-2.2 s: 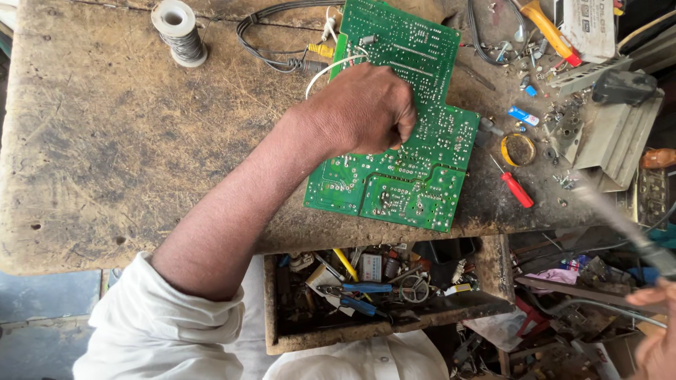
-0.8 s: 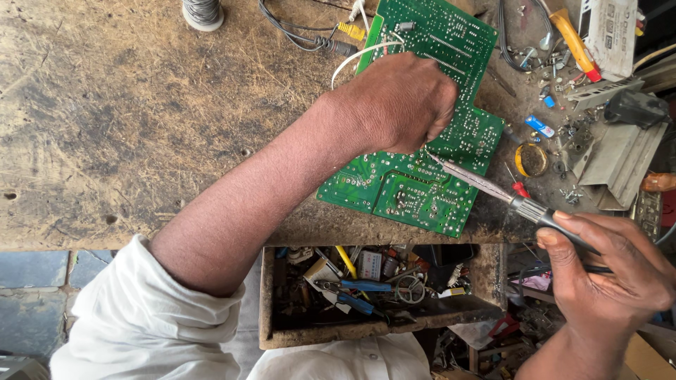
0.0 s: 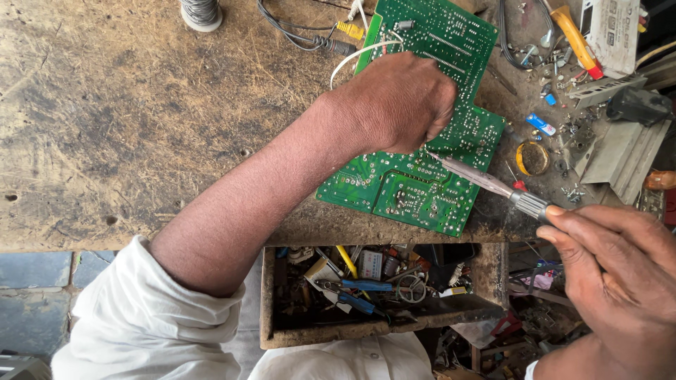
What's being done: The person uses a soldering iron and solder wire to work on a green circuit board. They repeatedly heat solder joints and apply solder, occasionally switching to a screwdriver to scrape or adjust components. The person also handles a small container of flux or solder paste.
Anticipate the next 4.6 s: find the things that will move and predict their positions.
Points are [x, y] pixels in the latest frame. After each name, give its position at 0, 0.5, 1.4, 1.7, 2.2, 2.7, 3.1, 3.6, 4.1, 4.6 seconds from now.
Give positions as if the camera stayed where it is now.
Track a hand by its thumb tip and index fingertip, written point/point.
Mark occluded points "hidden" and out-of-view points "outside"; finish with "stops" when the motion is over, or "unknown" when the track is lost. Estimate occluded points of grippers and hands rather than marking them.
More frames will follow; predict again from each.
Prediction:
soldering iron with black handle: [530, 205] [528, 203] [528, 203] [558, 201] [533, 222] [516, 224] [501, 226] [493, 226] [480, 228] [474, 229]
left hand: [418, 132]/[421, 143] [417, 133]/[420, 142] [416, 136]/[417, 146] [416, 139]/[416, 147] [403, 140]/[406, 153] [395, 140]/[399, 154] [397, 139]/[397, 148] [393, 141]/[395, 150] [384, 145]/[389, 152] [379, 150]/[381, 157]
right hand: [547, 225]/[562, 211] [540, 228]/[556, 204] [541, 222]/[560, 204] [579, 228]/[596, 216] [556, 240]/[572, 235] [536, 245]/[554, 235] [522, 243]/[537, 235] [511, 243]/[524, 234] [498, 247]/[509, 240] [490, 252]/[499, 240]

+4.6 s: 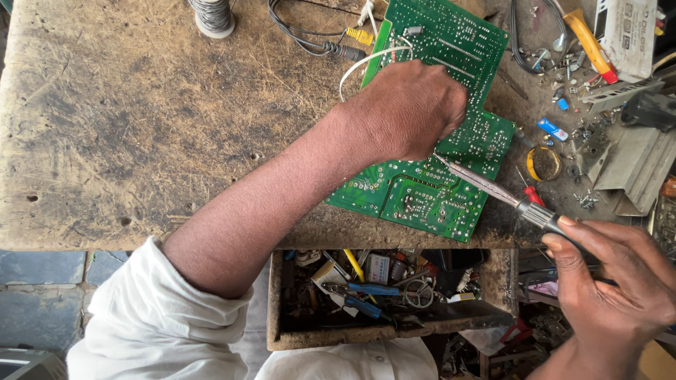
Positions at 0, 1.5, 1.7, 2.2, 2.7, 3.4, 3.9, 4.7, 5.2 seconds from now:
soldering iron with black handle: [536, 214] [553, 210] [577, 223] [579, 225] [577, 231] [588, 228] [628, 230] [643, 239] outside
left hand: [429, 133]/[433, 140] [483, 116]/[488, 107] [463, 125]/[463, 132] [456, 137]/[456, 149] [457, 138]/[455, 149] [455, 133]/[462, 144] [457, 136]/[462, 143] [457, 130]/[464, 141] [460, 138]/[471, 144]
right hand: [554, 238]/[566, 225] [535, 226]/[542, 202] [573, 251]/[576, 225] [571, 267]/[568, 231] [559, 283]/[557, 250] [562, 263]/[569, 237] [592, 247]/[617, 230] [644, 265]/[653, 255] unknown

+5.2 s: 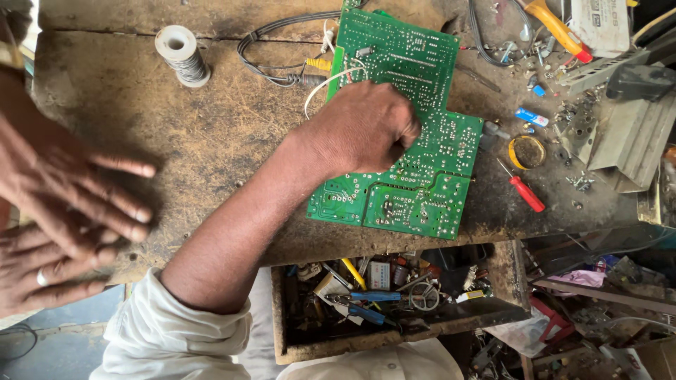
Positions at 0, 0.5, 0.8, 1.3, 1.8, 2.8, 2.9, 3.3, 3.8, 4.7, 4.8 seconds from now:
soldering iron with black handle: [640, 226] outside outside [613, 209] [610, 211] [605, 213] stops
left hand: [395, 146]/[405, 150] [391, 150]/[407, 149] [387, 150]/[404, 151] [390, 149]/[402, 147] [392, 154]/[401, 143] [383, 154]/[396, 156] [380, 151]/[391, 155] unknown

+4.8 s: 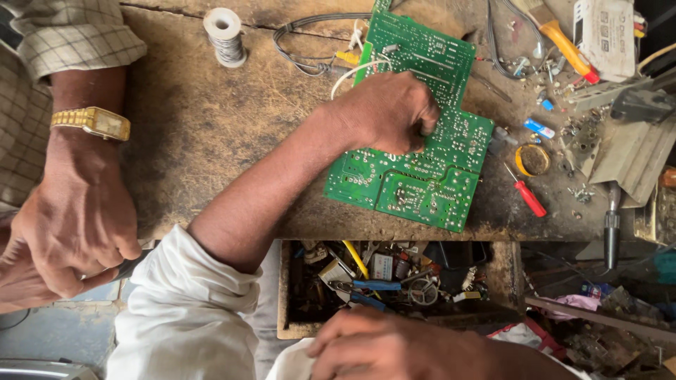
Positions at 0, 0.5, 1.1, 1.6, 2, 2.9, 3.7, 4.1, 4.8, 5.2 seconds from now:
soldering iron with black handle: [613, 221] [613, 221] [613, 221] [613, 221] [609, 227] [571, 205] [502, 165] [490, 164] [470, 170] [468, 172]
small folded pink packet: hidden [322, 112] [231, 89] [231, 89] [231, 89] hidden hidden hidden hidden hidden
left hand: [423, 148]/[428, 138] [413, 135]/[416, 117] [402, 136]/[424, 124] [409, 146]/[418, 142] [409, 137]/[415, 140] [407, 133]/[415, 136] stops
right hand: outside [316, 137]/[318, 116] [373, 125]/[382, 89] [604, 262]/[637, 265] [595, 257]/[613, 258] [596, 231]/[604, 213] [530, 188]/[541, 175] [520, 191]/[525, 173] [514, 221]/[497, 182] [522, 233]/[492, 189]

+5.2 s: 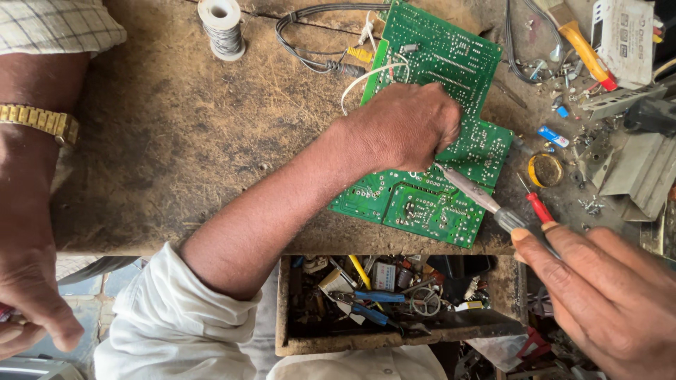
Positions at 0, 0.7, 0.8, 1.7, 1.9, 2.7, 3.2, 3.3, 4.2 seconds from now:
soldering iron with black handle: [510, 221] [520, 203] [520, 203] [527, 211] [529, 212] [665, 256] [638, 272] [616, 256] [542, 210]
right hand: [553, 277]/[525, 230] [542, 245]/[531, 207] [541, 246]/[529, 205] [547, 242]/[545, 213] [550, 241]/[552, 215] [669, 310]/outside outside/[669, 296] [656, 274]/[654, 274] [569, 221]/[579, 211]

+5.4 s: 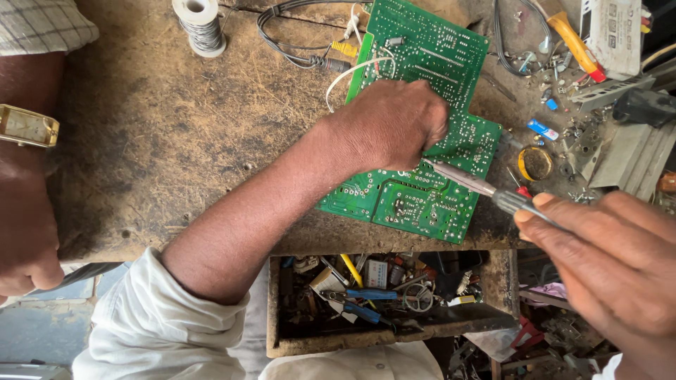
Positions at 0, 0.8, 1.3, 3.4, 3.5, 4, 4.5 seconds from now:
soldering iron with black handle: [511, 203] [496, 206] [494, 205] outside outside [632, 249] hidden
left hand: [416, 144]/[418, 151] [410, 143]/[413, 153] [409, 144]/[413, 154] [393, 145]/[399, 156] [398, 142]/[403, 159] [402, 165]/[419, 161] [412, 161]/[424, 159]
right hand: [542, 240]/[526, 206] [535, 261]/[505, 217] [526, 262]/[505, 218] outside outside [634, 271]/[644, 265] [433, 315]/[441, 291]

